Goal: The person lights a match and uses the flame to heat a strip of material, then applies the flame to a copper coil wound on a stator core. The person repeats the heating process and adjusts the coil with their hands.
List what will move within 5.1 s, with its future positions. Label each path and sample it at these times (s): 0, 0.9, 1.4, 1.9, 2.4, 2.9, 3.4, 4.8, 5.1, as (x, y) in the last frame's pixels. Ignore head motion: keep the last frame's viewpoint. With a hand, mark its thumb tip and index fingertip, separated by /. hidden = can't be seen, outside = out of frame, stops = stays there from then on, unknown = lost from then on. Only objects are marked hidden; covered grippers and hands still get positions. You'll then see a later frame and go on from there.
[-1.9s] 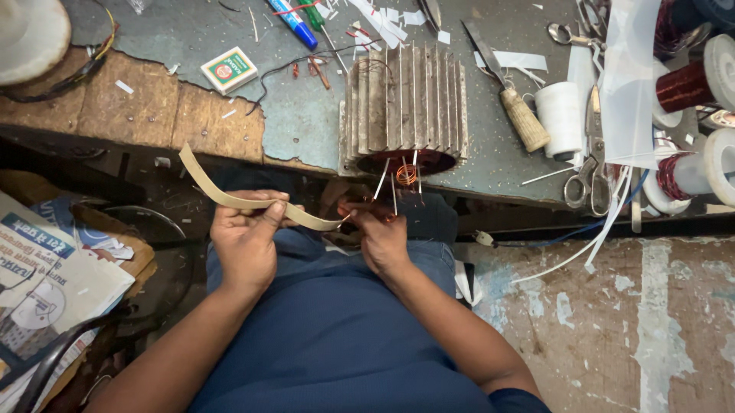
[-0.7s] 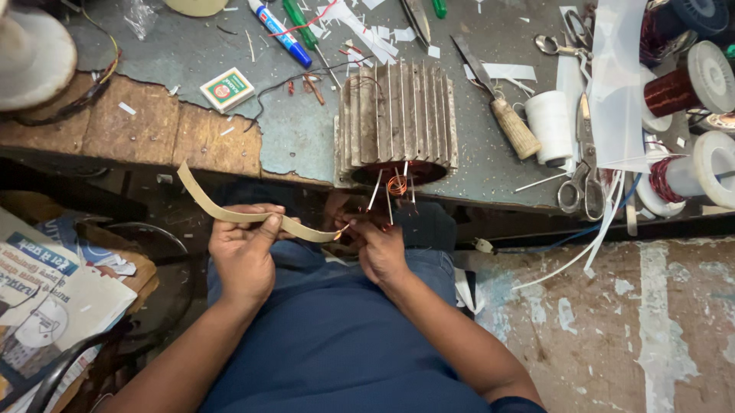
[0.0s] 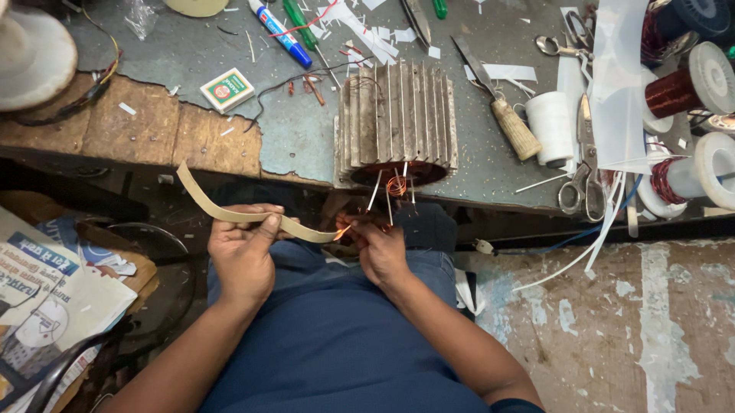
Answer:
curved tan strip: (242, 217) (239, 218) (238, 218) (235, 216) (236, 214) (241, 215) (249, 216) (252, 224) (333, 270)
matchstick: (345, 228) (344, 229) (342, 231) (341, 231) (341, 232) (387, 223) (348, 234) hidden hidden
left hand: (274, 216)/(261, 209) (270, 218)/(257, 211) (270, 218)/(257, 211) (269, 217)/(254, 209) (271, 214)/(255, 206) (276, 215)/(262, 206) (284, 218)/(270, 208) (296, 225)/(283, 219) (341, 269)/(344, 259)
right hand: (357, 221)/(354, 217) (357, 221)/(353, 218) (359, 224)/(357, 209) (357, 228)/(355, 219) (353, 231)/(359, 221) (395, 228)/(400, 217) (358, 238)/(362, 227) (367, 244)/(368, 231) (351, 270)/(357, 255)

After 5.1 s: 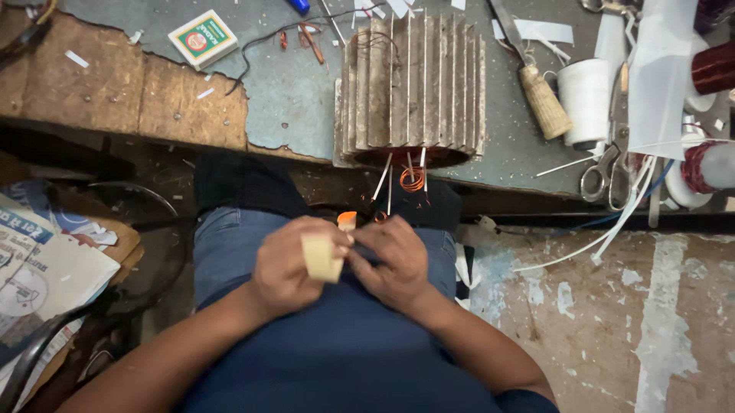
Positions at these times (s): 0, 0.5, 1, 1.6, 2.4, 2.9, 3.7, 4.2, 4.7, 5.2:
curved tan strip: (327, 258) (479, 244) (482, 236) (488, 235) (490, 233) (488, 228) (485, 219) (486, 219) (492, 235) (489, 225)
left hand: (336, 258)/(340, 251) (346, 263)/(345, 255) (326, 223)/(324, 223) stops
right hand: (347, 254)/(355, 240) (433, 249)/(437, 241) (445, 247)/(448, 241) (450, 249)/(452, 242) (450, 246)/(453, 241) (450, 243)/(452, 236) (453, 233)/(452, 227) (450, 233)/(451, 228) (451, 241)/(458, 236) (450, 221)/(464, 217)

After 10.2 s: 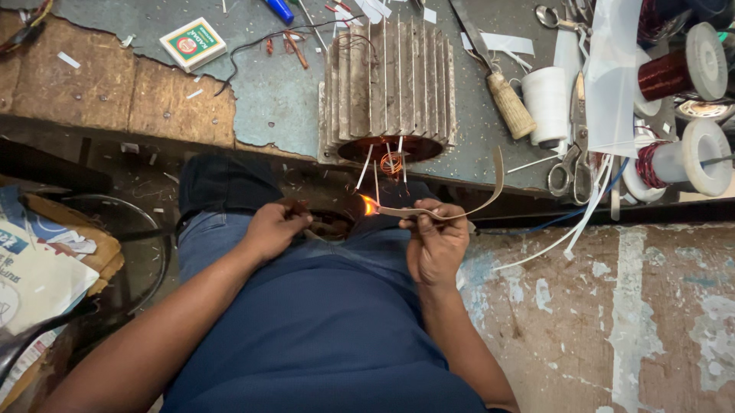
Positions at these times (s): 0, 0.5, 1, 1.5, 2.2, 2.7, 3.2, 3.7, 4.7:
curved tan strip: (461, 216) (459, 214) (460, 213) (458, 211) (460, 213) (486, 226) (489, 227) (475, 214) (469, 218)
right hand: (425, 215)/(435, 211) (423, 214)/(435, 210) (425, 215)/(436, 210) (426, 214)/(436, 207) (425, 216)/(435, 208) (456, 229)/(469, 220) (453, 228)/(463, 221) (444, 215)/(453, 207) (438, 221)/(446, 215)

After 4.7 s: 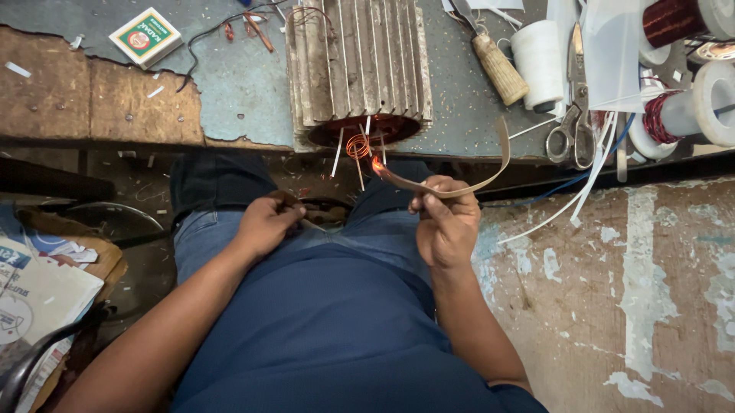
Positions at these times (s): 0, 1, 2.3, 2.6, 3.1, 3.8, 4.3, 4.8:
curved tan strip: (463, 192) (430, 220) (463, 212) (453, 214) (430, 220) (428, 220) (435, 219) (427, 220)
right hand: (429, 197)/(438, 191) (408, 193)/(412, 191) (422, 180)/(427, 175) (418, 178)/(421, 168) (398, 193)/(395, 174) (391, 191)/(389, 174) (396, 202)/(394, 183) (387, 218)/(401, 205)

